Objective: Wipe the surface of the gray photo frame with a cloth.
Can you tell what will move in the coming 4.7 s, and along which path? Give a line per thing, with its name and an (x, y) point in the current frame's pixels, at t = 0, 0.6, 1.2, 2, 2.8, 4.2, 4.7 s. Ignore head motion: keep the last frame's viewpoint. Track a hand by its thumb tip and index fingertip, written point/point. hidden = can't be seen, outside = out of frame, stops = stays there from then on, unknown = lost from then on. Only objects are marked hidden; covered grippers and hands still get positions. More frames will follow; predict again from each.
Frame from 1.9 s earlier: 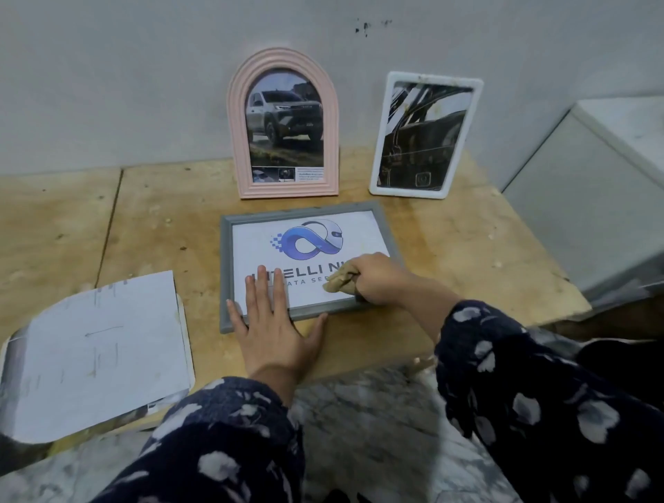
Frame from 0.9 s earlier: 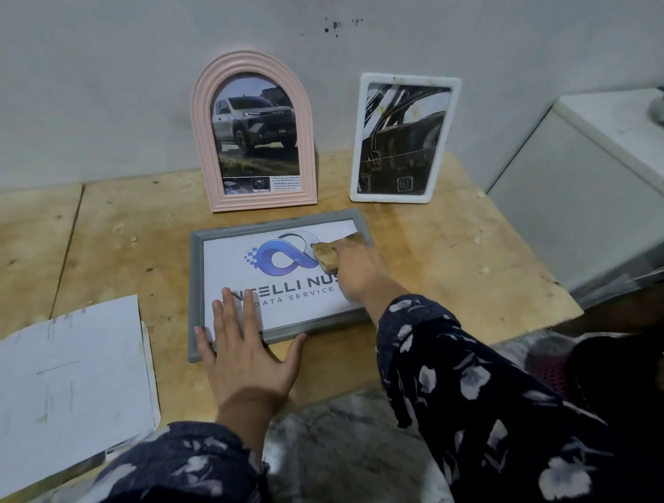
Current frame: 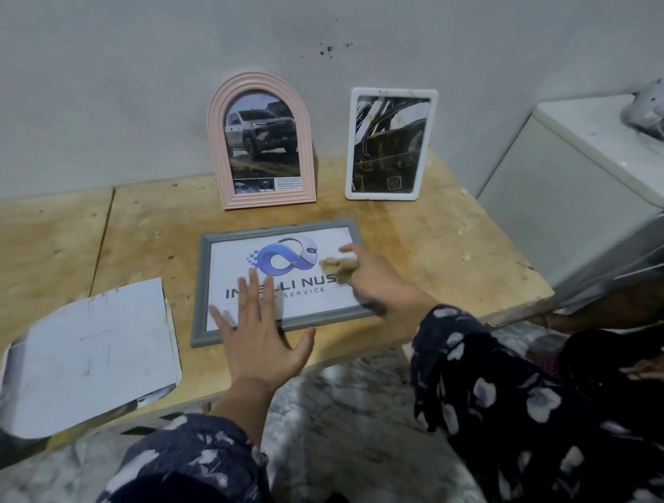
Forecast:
brown cloth: (336, 268) (327, 261) (355, 258) (204, 223) (249, 231) hidden (356, 216)
left hand: (312, 323)/(266, 274) (326, 318)/(286, 271) (300, 294)/(265, 256) (205, 249)/(201, 255) (203, 249)/(196, 251) (213, 250)/(197, 250) (210, 249)/(197, 250)
right hand: (359, 275)/(337, 251) (345, 274)/(328, 247) (368, 253)/(350, 214) (206, 215)/(202, 216) (257, 225)/(248, 230) (359, 215)/(357, 215) (359, 203)/(356, 211)

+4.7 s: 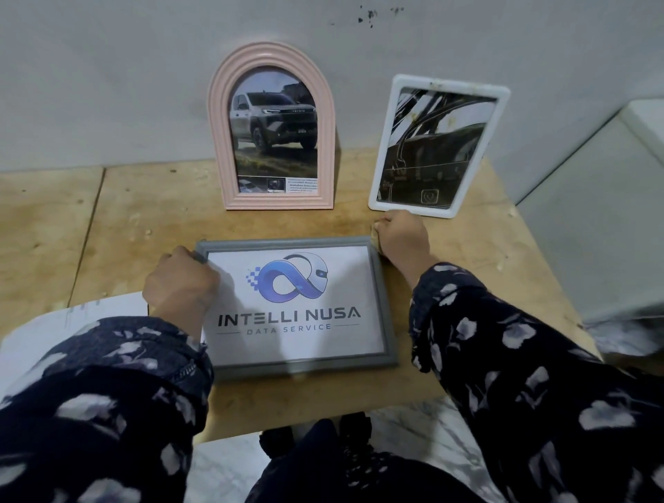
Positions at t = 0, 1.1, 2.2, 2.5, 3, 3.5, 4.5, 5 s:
gray photo frame: (293, 305) (283, 303) (282, 315) (282, 317) (276, 322) (262, 333) (262, 338) (254, 344)
brown cloth: (376, 234) hidden (377, 352) (406, 354) (386, 347) (348, 348) (260, 353) (223, 355)
left hand: (199, 263)/(186, 260) (244, 273)/(207, 255) (359, 373)/(338, 319) (360, 377)/(340, 313) (237, 391)/(181, 336) (188, 398)/(174, 341) (142, 358)/(173, 339) (137, 365)/(170, 359)
right hand: (381, 221)/(376, 227) (379, 279)/(381, 284) (391, 355)/(398, 362) (404, 371)/(403, 386) (394, 373)/(385, 357) (344, 375)/(335, 362) (249, 382)/(237, 369) (211, 383)/(199, 370)

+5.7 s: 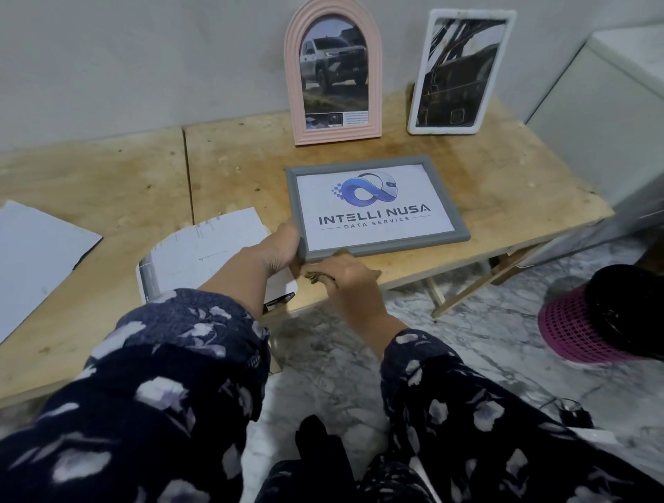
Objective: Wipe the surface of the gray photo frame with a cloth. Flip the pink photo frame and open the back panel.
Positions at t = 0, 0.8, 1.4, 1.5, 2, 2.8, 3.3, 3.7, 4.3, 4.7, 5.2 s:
gray photo frame: (373, 206) (366, 209) (264, 165) (245, 157) (141, 113) (190, 101) (183, 102) (171, 98) stops
brown cloth: (315, 277) (466, 245) (362, 202) (344, 195) (249, 156) (240, 186) stops
pink arched photo frame: (334, 73) (334, 73) (334, 73) (334, 73) (334, 73) (334, 73) (334, 73) (334, 73) (327, 67) (337, 60) (356, 120)
arched car picture with dashboard print on its reverse: (334, 73) (334, 73) (334, 73) (334, 73) (334, 73) (334, 73) (334, 73) (334, 73) (327, 69) (338, 61) (350, 131)
left hand: (293, 228)/(305, 249) (305, 224)/(286, 222) unknown
right hand: (323, 276)/(312, 272) (474, 210)/(465, 217) unknown

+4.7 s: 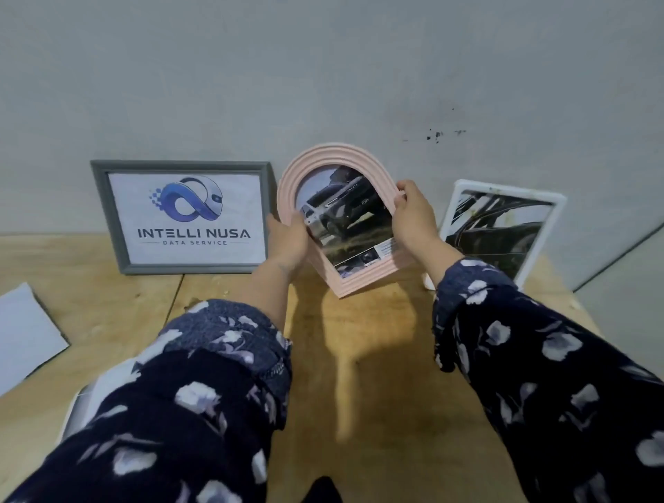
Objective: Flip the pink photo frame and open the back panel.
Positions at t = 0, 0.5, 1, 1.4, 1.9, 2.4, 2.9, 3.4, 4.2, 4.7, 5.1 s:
pink arched photo frame: (344, 220) (335, 304) (346, 379) (346, 373) (347, 369) (349, 373) (355, 379) stops
brown arched back panel: hidden hidden (345, 381) (347, 372) (349, 367) (350, 360) (349, 359) (355, 363) (551, 395) (562, 401) (566, 393)
arched car picture with dashboard print on its reverse: (345, 220) (327, 315) hidden hidden hidden hidden hidden hidden (379, 383) (379, 383) (373, 379)
left hand: (294, 209)/(268, 213) (259, 283)/(267, 290) (281, 391)/(273, 378) (301, 387)/(279, 359) (315, 374)/(278, 361) (316, 351)/(278, 353) (312, 344)/(270, 333) (318, 349)/(276, 336) (516, 416)/(472, 373) (482, 386)/(454, 350) (340, 370)/(303, 338)
right hand: (401, 194)/(395, 185) (378, 311)/(357, 290) (356, 431)/(347, 410) (383, 427)/(421, 371) (399, 433)/(420, 366) (396, 434)/(418, 366) (398, 432)/(418, 367) (422, 443)/(433, 348) (615, 468)/(604, 389) (618, 410)/(607, 400) (424, 367)/(418, 334)

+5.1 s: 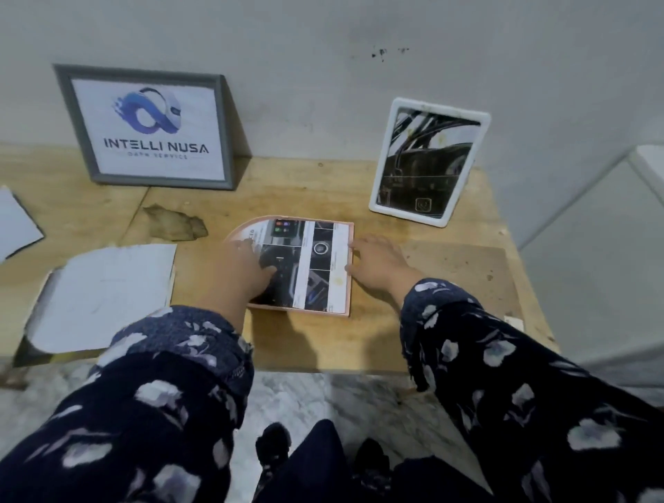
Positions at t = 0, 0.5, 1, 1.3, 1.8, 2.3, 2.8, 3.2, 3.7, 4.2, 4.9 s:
arched car picture with dashboard print on its reverse: (294, 264) (297, 259) (294, 232) (246, 212) (81, 248) outside (37, 264) (32, 261) (7, 248) stops
white arched photo sheet: (102, 295) (102, 295) (102, 295) (102, 295) (102, 295) (102, 295) (102, 295) (102, 295) (102, 295) (138, 294) (133, 273)
left hand: (273, 264)/(245, 237) (270, 279)/(243, 242) (256, 237)/(228, 204) (181, 217)/(152, 181) outside outside outside outside (3, 291)/(1, 265) (71, 351)/(74, 313) (19, 310)/(55, 277)
right hand: (346, 264)/(348, 241) (319, 258)/(336, 218) (319, 232)/(325, 196) (263, 206)/(268, 158) (72, 225)/(62, 203) outside outside outside (59, 267)/(62, 241) (121, 348)/(131, 296) (104, 296)/(115, 265)

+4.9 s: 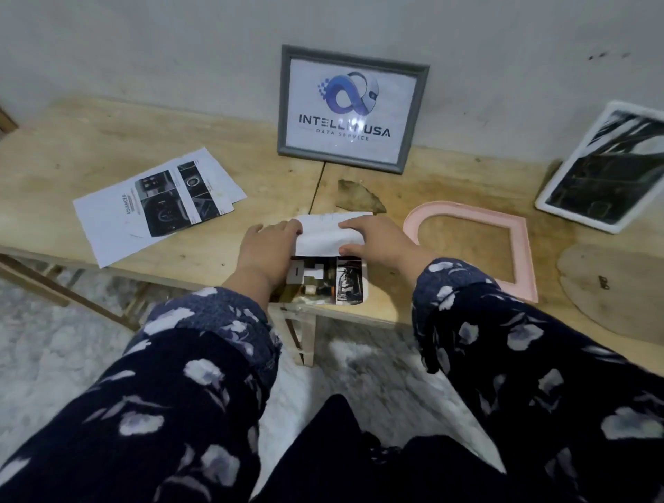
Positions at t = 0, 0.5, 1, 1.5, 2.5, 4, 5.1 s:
brown arched back panel: (616, 290) (616, 290) (616, 290) (616, 290) (605, 290) (462, 232) (457, 252)
white arched photo sheet: (327, 234) (446, 208) (477, 240) (480, 241) (489, 243) hidden hidden
left hand: (276, 249)/(300, 226) (402, 205)/(430, 174) (458, 271)/(466, 241) (484, 269)/(466, 236) (613, 300)/(577, 270) (434, 243)/(418, 205) (433, 256)/(433, 214)
right hand: (340, 248)/(340, 223) (462, 224)/(463, 191) (512, 277)/(500, 247) (512, 269)/(509, 245) outside (546, 285)/(536, 274) (531, 285)/(518, 230)

